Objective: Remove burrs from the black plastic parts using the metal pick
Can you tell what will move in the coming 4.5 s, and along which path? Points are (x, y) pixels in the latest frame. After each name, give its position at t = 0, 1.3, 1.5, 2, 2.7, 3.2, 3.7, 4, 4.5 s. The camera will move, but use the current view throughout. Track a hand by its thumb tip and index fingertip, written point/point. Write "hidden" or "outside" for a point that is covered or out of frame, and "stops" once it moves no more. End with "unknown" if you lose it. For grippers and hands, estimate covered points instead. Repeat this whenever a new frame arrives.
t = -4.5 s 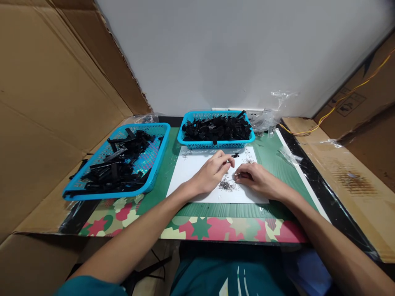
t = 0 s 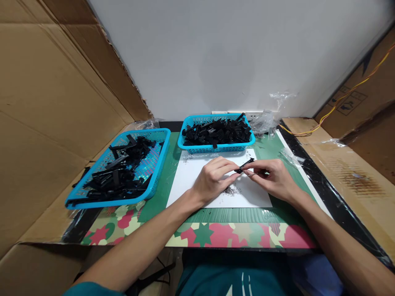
black plastic part: (245, 165) (245, 161) (237, 162) (237, 164) (240, 154) (239, 155) (241, 158) stops
left hand: (240, 175)/(241, 170) (237, 176)/(243, 172) (235, 168)/(234, 162) (237, 170)/(242, 164) (241, 167)/(246, 165) (242, 169)/(246, 169) (243, 171)/(245, 174) (243, 169)/(240, 178) (243, 169)/(239, 176)
right hand: (247, 171)/(242, 172) (247, 164)/(247, 167) (249, 164)/(254, 171) (257, 181)/(262, 185) (257, 178)/(260, 181) (256, 176)/(256, 177) (251, 168)/(250, 171) (247, 172)/(243, 175) (246, 171)/(242, 173)

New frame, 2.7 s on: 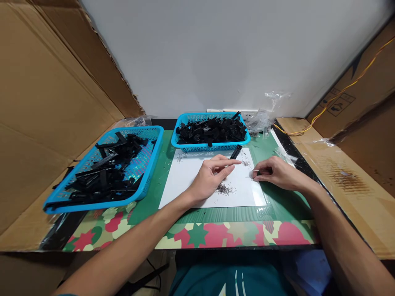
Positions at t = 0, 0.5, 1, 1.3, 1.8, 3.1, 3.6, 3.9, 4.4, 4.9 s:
black plastic part: (235, 154) (234, 155) (236, 157) (239, 161) (238, 158) (243, 161) (243, 164) (242, 162) (234, 170) (239, 174)
thin metal pick: (256, 172) hidden hidden hidden hidden (255, 197) (253, 199) (255, 190) (254, 183) hidden
left hand: (236, 167)/(241, 164) (237, 169)/(241, 169) (238, 170)/(240, 174) (238, 169)/(235, 178) (238, 169)/(234, 176) (240, 176)/(241, 156) (240, 175)/(243, 161) (238, 170)/(243, 162) (238, 174)/(235, 167) (236, 178)/(235, 173)
right hand: (252, 178)/(254, 180) (251, 176)/(250, 176) (246, 168)/(245, 171) (242, 171)/(238, 175) (241, 171)/(237, 172) (245, 175)/(242, 183) (243, 175)/(245, 187) (242, 173)/(238, 177) (242, 171)/(240, 175) (247, 164)/(240, 165)

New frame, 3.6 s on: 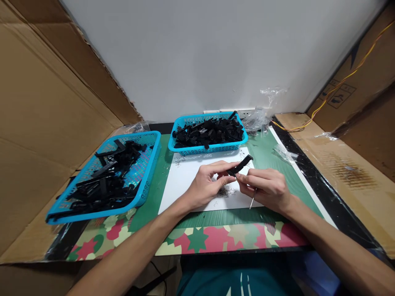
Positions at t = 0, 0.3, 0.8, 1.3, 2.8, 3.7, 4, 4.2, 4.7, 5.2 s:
black plastic part: (241, 165) (240, 164) (233, 172) (239, 175) (211, 142) hidden hidden hidden hidden hidden
thin metal pick: (252, 201) (254, 193) (253, 185) hidden hidden hidden hidden hidden hidden hidden
left hand: (237, 177)/(241, 162) (235, 172)/(241, 164) (236, 176)/(233, 169) (235, 180)/(234, 174) (203, 146)/(201, 144) (122, 162)/(123, 165) (133, 188)/(129, 190) (131, 195)/(125, 197) (109, 163)/(108, 171) (144, 160)/(144, 163)
right hand: (241, 177)/(243, 189) (240, 176)/(236, 179) (240, 173)/(238, 177) (245, 165)/(239, 166) (265, 144)/(262, 145) (251, 170)/(253, 174) (252, 168)/(256, 172) (252, 164)/(256, 168) (252, 165)/(251, 166) (247, 167)/(248, 166)

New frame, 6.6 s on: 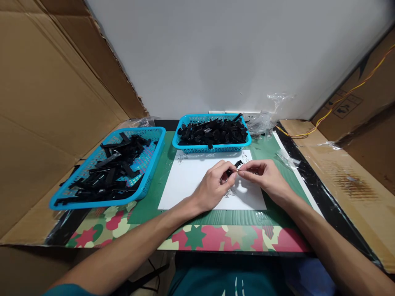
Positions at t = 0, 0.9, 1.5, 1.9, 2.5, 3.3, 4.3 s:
black plastic part: (236, 167) (240, 177) (240, 177) (239, 176) (240, 175) (240, 174) (229, 157)
thin metal pick: (245, 171) (252, 171) (251, 170) (251, 171) (246, 168) (249, 162) hidden
left hand: (237, 173)/(237, 176) (242, 186)/(244, 185) (239, 183)/(242, 185) (239, 181)/(242, 187) (237, 180)/(239, 184) (235, 178)/(238, 184) (229, 161)/(234, 162)
right hand: (237, 174)/(238, 174) (246, 175)/(248, 180) (246, 173)/(247, 179) (245, 173)/(249, 180) (252, 165)/(245, 167) (244, 163)/(247, 168) (236, 189)/(237, 194)

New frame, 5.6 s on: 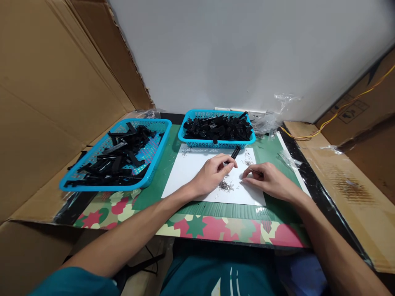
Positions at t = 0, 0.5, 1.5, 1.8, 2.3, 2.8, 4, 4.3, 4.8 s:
black plastic part: (235, 153) (238, 158) (241, 159) (239, 157) (239, 159) (241, 159) (235, 169) (234, 168) (239, 170)
left hand: (235, 164)/(238, 168) (238, 173)/(239, 174) (242, 171)/(241, 176) (239, 170)/(239, 173) (241, 173)/(238, 149) (240, 174)/(241, 152) (237, 165)/(244, 167) (238, 171)/(236, 167) (234, 176)/(233, 170)
right hand: (243, 179)/(243, 181) (243, 179)/(244, 183) (241, 171)/(243, 176) (242, 170)/(242, 173) (249, 168)/(246, 170) (245, 173)/(240, 176) (245, 170)/(238, 168) (244, 171)/(237, 172) (253, 159)/(246, 167)

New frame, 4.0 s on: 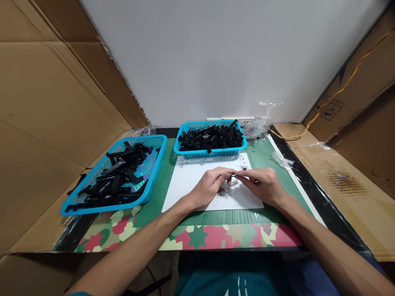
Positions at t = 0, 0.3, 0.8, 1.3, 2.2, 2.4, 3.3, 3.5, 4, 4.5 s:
left hand: (232, 172)/(239, 173) (234, 178)/(232, 174) (231, 182)/(230, 177) (232, 186)/(232, 181) (230, 182)/(233, 179) (229, 182)/(232, 180) (185, 130)/(187, 135) (155, 144)/(158, 148) (135, 177)/(132, 176) (132, 170)/(129, 174)
right hand: (240, 176)/(234, 175) (240, 177)/(234, 179) (246, 164)/(242, 173) (239, 169)/(235, 172) (231, 169)/(234, 177) (232, 169)/(232, 174) (249, 168)/(251, 171) (249, 172)/(250, 172) (253, 173)/(254, 175) (252, 170)/(256, 172)

